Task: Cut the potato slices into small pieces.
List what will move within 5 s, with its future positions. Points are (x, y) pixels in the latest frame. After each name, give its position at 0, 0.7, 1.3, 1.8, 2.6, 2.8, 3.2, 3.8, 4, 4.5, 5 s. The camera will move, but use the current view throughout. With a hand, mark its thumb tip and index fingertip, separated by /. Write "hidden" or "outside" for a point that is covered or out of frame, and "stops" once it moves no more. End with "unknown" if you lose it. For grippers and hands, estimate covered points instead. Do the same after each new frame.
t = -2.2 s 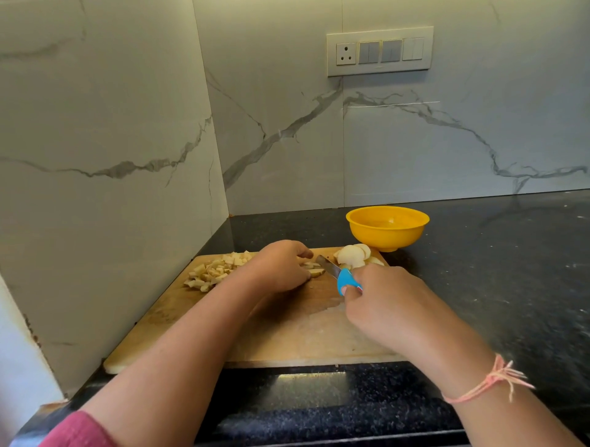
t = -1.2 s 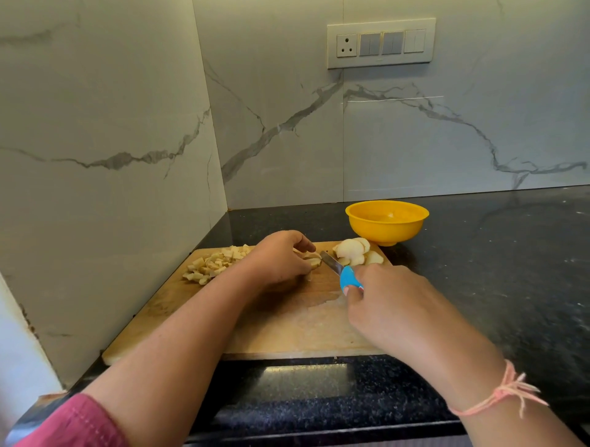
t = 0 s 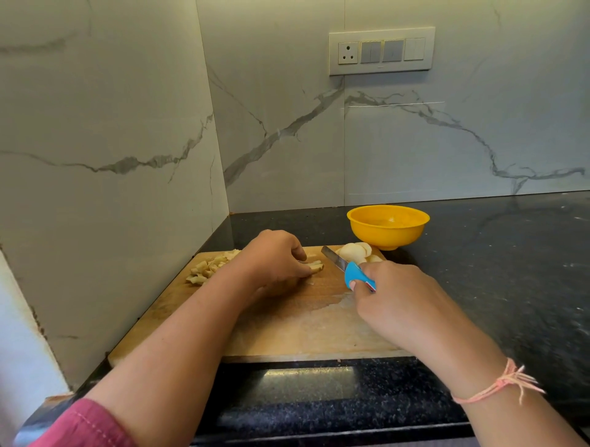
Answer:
knife with blue handle: (354, 274) (334, 278) (357, 294) (326, 277) (331, 287) (324, 282) (340, 295) (356, 276) (345, 284) (344, 280) (348, 278)
potato slice cut in strips: (313, 266) (311, 265) (312, 266) (310, 266) (309, 266) (309, 266) (311, 266) (314, 265) (309, 265) (301, 265) (299, 260)
left hand: (312, 265)/(309, 255) (313, 267)/(311, 248) (309, 267)/(308, 250) (305, 265)/(302, 243) (302, 263)/(297, 238) (303, 262)/(296, 236) (302, 262)/(296, 233) (313, 267)/(312, 249) (290, 268)/(303, 250) (302, 266)/(311, 259) (291, 260)/(301, 247)
right hand: (351, 265)/(351, 258) (328, 279)/(332, 275) (346, 302)/(352, 300) (318, 285)/(322, 285) (323, 295)/(328, 300) (316, 291)/(328, 293) (334, 305)/(336, 299) (351, 274)/(351, 268) (339, 287)/(346, 293) (339, 271)/(339, 258) (348, 273)/(344, 264)

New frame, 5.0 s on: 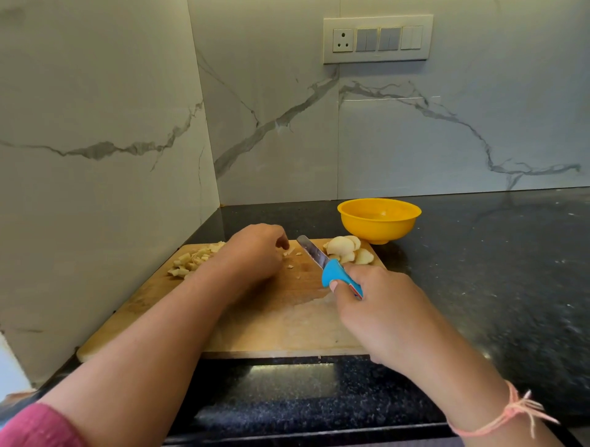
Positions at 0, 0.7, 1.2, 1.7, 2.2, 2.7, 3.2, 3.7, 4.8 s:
knife with blue handle: (334, 272) (344, 268) (359, 265) (365, 259) (365, 258) (366, 258) (365, 258) (365, 259) (348, 261)
pale potato slice: (339, 246) (339, 246) (339, 246) (339, 246) (339, 246) (338, 246) (337, 246) (335, 246) (308, 258)
left hand: (278, 253)/(289, 239) (303, 255)/(297, 251) (291, 254)/(293, 251) (308, 242)/(290, 249) (305, 226)/(300, 224) (341, 244)/(338, 232) (339, 246)/(336, 230) (338, 245)/(334, 229) (305, 257)/(312, 232)
right hand: (334, 266)/(330, 258) (349, 268)/(340, 267) (366, 263)/(362, 236) (372, 262)/(368, 231) (374, 262)/(368, 231) (372, 261)/(372, 228) (371, 261)/(369, 231) (372, 263)/(368, 232) (348, 262)/(344, 249)

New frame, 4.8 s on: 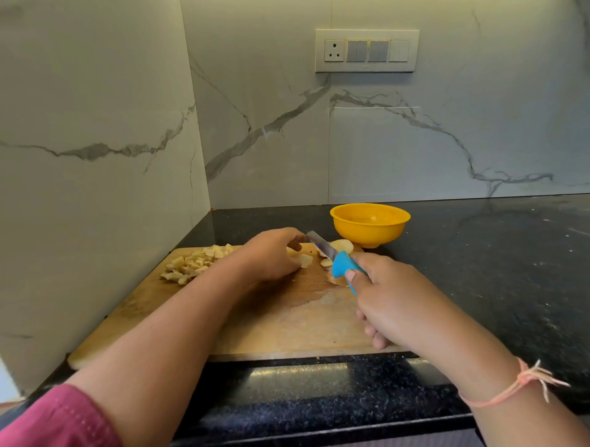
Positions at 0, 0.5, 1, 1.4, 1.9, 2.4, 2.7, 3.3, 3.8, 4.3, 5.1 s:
knife with blue handle: (343, 264) (335, 268) (338, 277) (343, 266) (334, 274) (323, 266) (333, 279) (318, 269) (345, 276) (340, 273) (339, 265)
left hand: (299, 260)/(306, 236) (308, 258)/(304, 239) (304, 260)/(302, 239) (300, 261)/(304, 257) (298, 257)/(291, 232) (296, 257)/(285, 229) (294, 258)/(279, 226) (288, 257)/(279, 226) (291, 257)/(291, 233) (292, 258)/(296, 236) (293, 264)/(300, 245)
right hand: (344, 264)/(339, 252) (336, 265)/(332, 266) (327, 273)/(329, 258) (335, 261)/(337, 255) (326, 274)/(326, 263) (318, 266)/(322, 264) (324, 280)/(325, 271) (312, 268)/(312, 257) (335, 270)/(335, 257) (331, 272)/(335, 269) (333, 261)/(334, 253)

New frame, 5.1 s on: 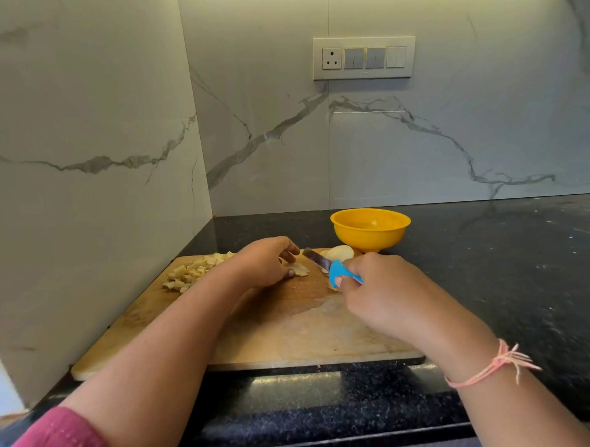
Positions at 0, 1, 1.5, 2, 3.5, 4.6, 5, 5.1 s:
knife with blue handle: (338, 272) (322, 281) (342, 287) (313, 281) (314, 286) (320, 277) (313, 273) (312, 280)
pale potato slice: (299, 270) (297, 270) (300, 270) (293, 271) (299, 269) (284, 265) (284, 265) (280, 268)
left hand: (294, 271)/(301, 251) (299, 266)/(299, 261) (294, 264)/(298, 258) (291, 264)/(285, 235) (282, 264)/(283, 241) (256, 251)/(266, 244) (249, 253)/(265, 245) (249, 251)/(265, 245)
right hand: (333, 268)/(334, 260) (318, 282)/(320, 277) (340, 284)/(337, 276) (309, 285)/(310, 279) (307, 289)/(310, 281) (313, 275)/(318, 275) (306, 269)/(312, 264) (306, 275)/(311, 270)

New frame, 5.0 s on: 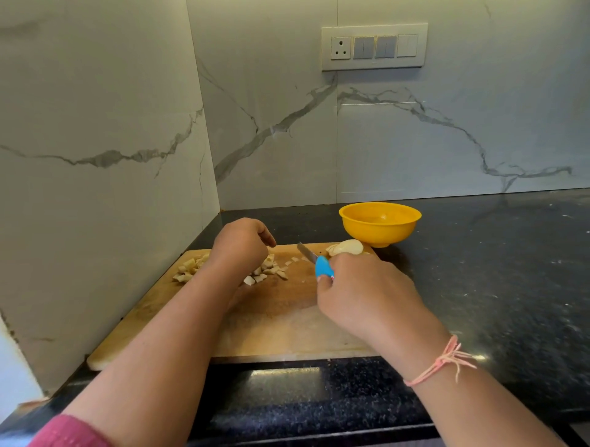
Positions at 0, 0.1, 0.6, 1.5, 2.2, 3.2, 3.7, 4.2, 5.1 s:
knife with blue handle: (323, 267) (322, 274) (332, 280) (334, 285) (337, 283) (323, 278) (308, 285) (333, 280) (333, 273)
pale potato slice: (349, 247) (349, 247) (349, 247) (349, 247) (352, 246) (276, 201) (258, 206) (280, 233) (301, 264)
left hand: (257, 247)/(274, 239) (258, 245)/(274, 239) (271, 244)/(273, 235) (334, 231)/(333, 223) (348, 251)/(354, 233) (271, 200)/(266, 183) (253, 203)/(246, 184) (280, 228)/(275, 215) (298, 263)/(300, 238)
right hand: (316, 263)/(322, 259) (316, 269)/(320, 264) (324, 272)/(330, 267) (330, 278)/(335, 283) (335, 276)/(337, 278) (318, 277)/(323, 276) (299, 287)/(305, 292) (327, 272)/(333, 277) (329, 271)/(332, 271)

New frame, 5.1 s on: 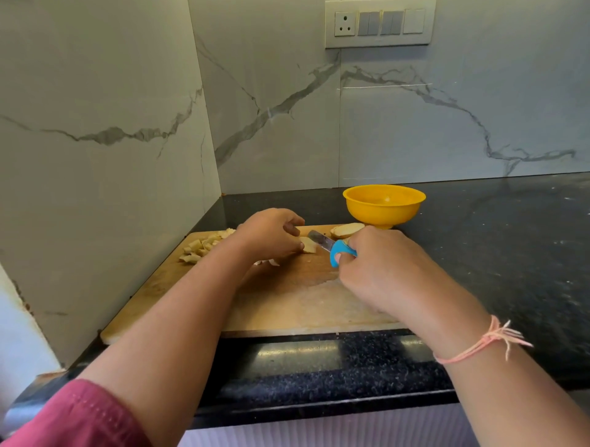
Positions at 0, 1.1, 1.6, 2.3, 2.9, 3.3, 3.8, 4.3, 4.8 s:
knife with blue handle: (339, 252) (354, 255) (326, 243) (343, 264) (327, 253) (320, 251) (349, 250) (359, 247) (348, 256)
left hand: (303, 243)/(304, 220) (304, 244)/(301, 222) (300, 238)/(300, 213) (301, 240)/(295, 215) (299, 243)/(290, 214) (298, 240)/(289, 213) (297, 241)/(312, 222) (305, 246)/(318, 238) (302, 250)/(307, 232)
right hand: (336, 249)/(338, 250) (353, 258)/(354, 261) (322, 248)/(327, 241) (334, 268)/(330, 255) (321, 250)/(324, 233) (311, 256)/(316, 250) (342, 249)/(340, 241) (358, 241)/(355, 235) (340, 257)/(344, 260)

